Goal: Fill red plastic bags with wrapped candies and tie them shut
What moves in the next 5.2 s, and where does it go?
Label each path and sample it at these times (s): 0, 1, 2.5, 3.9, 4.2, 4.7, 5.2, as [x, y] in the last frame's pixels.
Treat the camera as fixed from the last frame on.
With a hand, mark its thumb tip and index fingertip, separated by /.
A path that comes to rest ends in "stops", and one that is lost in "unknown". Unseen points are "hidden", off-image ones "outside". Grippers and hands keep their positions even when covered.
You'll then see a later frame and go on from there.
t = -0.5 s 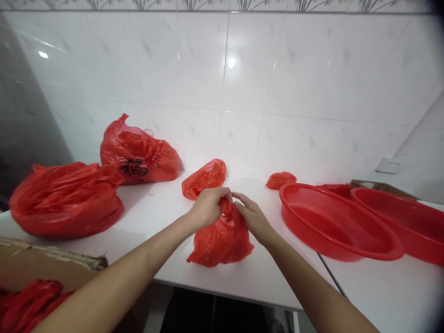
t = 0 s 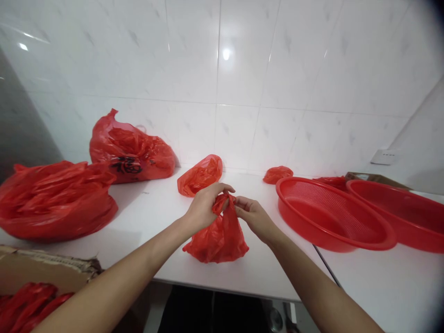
red plastic bag with candies: [217, 235] [229, 222] [231, 221] [232, 227] [236, 231] [193, 211] [158, 197]
left hand: [226, 200]/[234, 193] [222, 197]/[222, 204] [210, 216]/[213, 215] [229, 210]/[225, 197] [235, 223]/[233, 214] [196, 200]/[194, 203] [156, 178]/[152, 170]
right hand: [232, 204]/[227, 203] [242, 203]/[239, 209] [256, 202]/[255, 206] [243, 205]/[247, 201] [239, 215]/[240, 216] [253, 196]/[255, 201] [245, 203]/[247, 207]

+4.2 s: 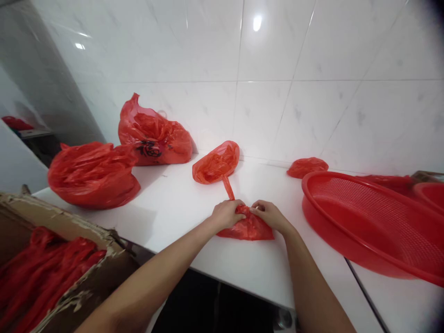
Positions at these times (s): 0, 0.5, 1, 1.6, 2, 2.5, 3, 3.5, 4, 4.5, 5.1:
red plastic bag with candies: [247, 225] [201, 198] [171, 181] stops
red plastic bag: hidden hidden hidden hidden hidden hidden hidden [235, 172] [249, 182] [257, 196] [240, 209]
left hand: [245, 217]/[245, 207] [202, 188]/[201, 191] [168, 163]/[165, 155] [225, 178]/[224, 175] [237, 173]/[242, 169] [233, 175]/[234, 170] [237, 188]/[232, 187] [228, 178]/[225, 166] [227, 181]/[225, 172] [238, 164]/[244, 166] [196, 207]/[196, 197]
right hand: [252, 209]/[253, 210] [270, 190]/[272, 196] [260, 196]/[262, 201] [258, 199]/[259, 203] [259, 193]/[259, 197] [341, 243]/[343, 222] [359, 231]/[352, 214] [243, 173]/[244, 165] [268, 178]/[264, 180] [267, 196]/[268, 193] [292, 200]/[283, 186]

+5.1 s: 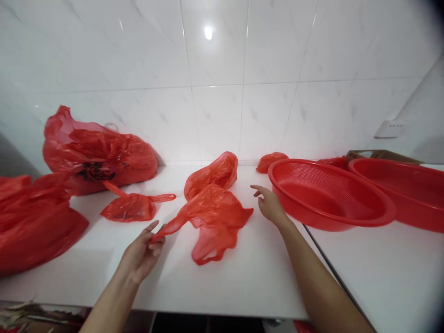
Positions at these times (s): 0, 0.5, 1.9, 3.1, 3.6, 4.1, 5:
red plastic bag: [214, 220] [206, 220] [204, 231] [212, 231] [249, 207] [248, 212] [243, 237]
left hand: [161, 233]/[161, 220] [174, 240]/[173, 228] [146, 225]/[155, 212] [188, 238]/[185, 219] [221, 219]/[221, 205] [217, 224]/[218, 212] [201, 218]/[205, 213]
right hand: [262, 198]/[253, 186] [218, 244]/[214, 236] unknown

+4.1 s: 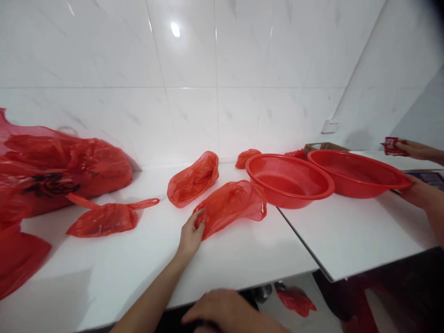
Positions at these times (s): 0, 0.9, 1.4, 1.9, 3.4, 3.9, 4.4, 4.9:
red plastic bag: [231, 205] [229, 227] [230, 233] [226, 234] [227, 230] [228, 232] [214, 256] [193, 242]
red plastic colander basket: [357, 173] [357, 173] [357, 173] [357, 173] [224, 154] [250, 166] [271, 196] [271, 196]
red plastic colander basket: [289, 179] [289, 179] [289, 179] [289, 179] [289, 179] [325, 177] [333, 177] [333, 177]
small handful of wrapped candies: hidden hidden hidden hidden [229, 179] [229, 179] [229, 179] [253, 204]
left hand: [204, 220]/[204, 209] [189, 218]/[192, 212] [189, 215]/[191, 213] [188, 216]/[190, 211] [190, 217]/[192, 211] [190, 218]/[192, 213] [171, 239]/[173, 231] [164, 253]/[156, 233]
right hand: outside/[177, 332] [264, 237]/[264, 235] unknown

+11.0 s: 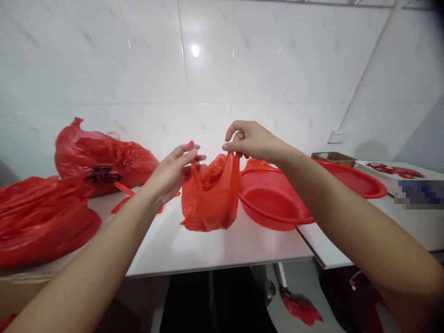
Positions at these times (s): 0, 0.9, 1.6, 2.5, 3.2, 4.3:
red plastic bag: [210, 199] [203, 210] [216, 233] [205, 249] [206, 228] [203, 234]
left hand: [200, 155]/[201, 155] [215, 184]/[215, 196] [211, 199]/[218, 196] [195, 220]/[191, 232] [192, 214]/[191, 219] [192, 217]/[194, 205]
right hand: [225, 151]/[229, 144] [217, 192]/[217, 187] [221, 197]/[223, 207] [214, 239]/[211, 227] [227, 225]/[223, 222] [217, 227]/[221, 231]

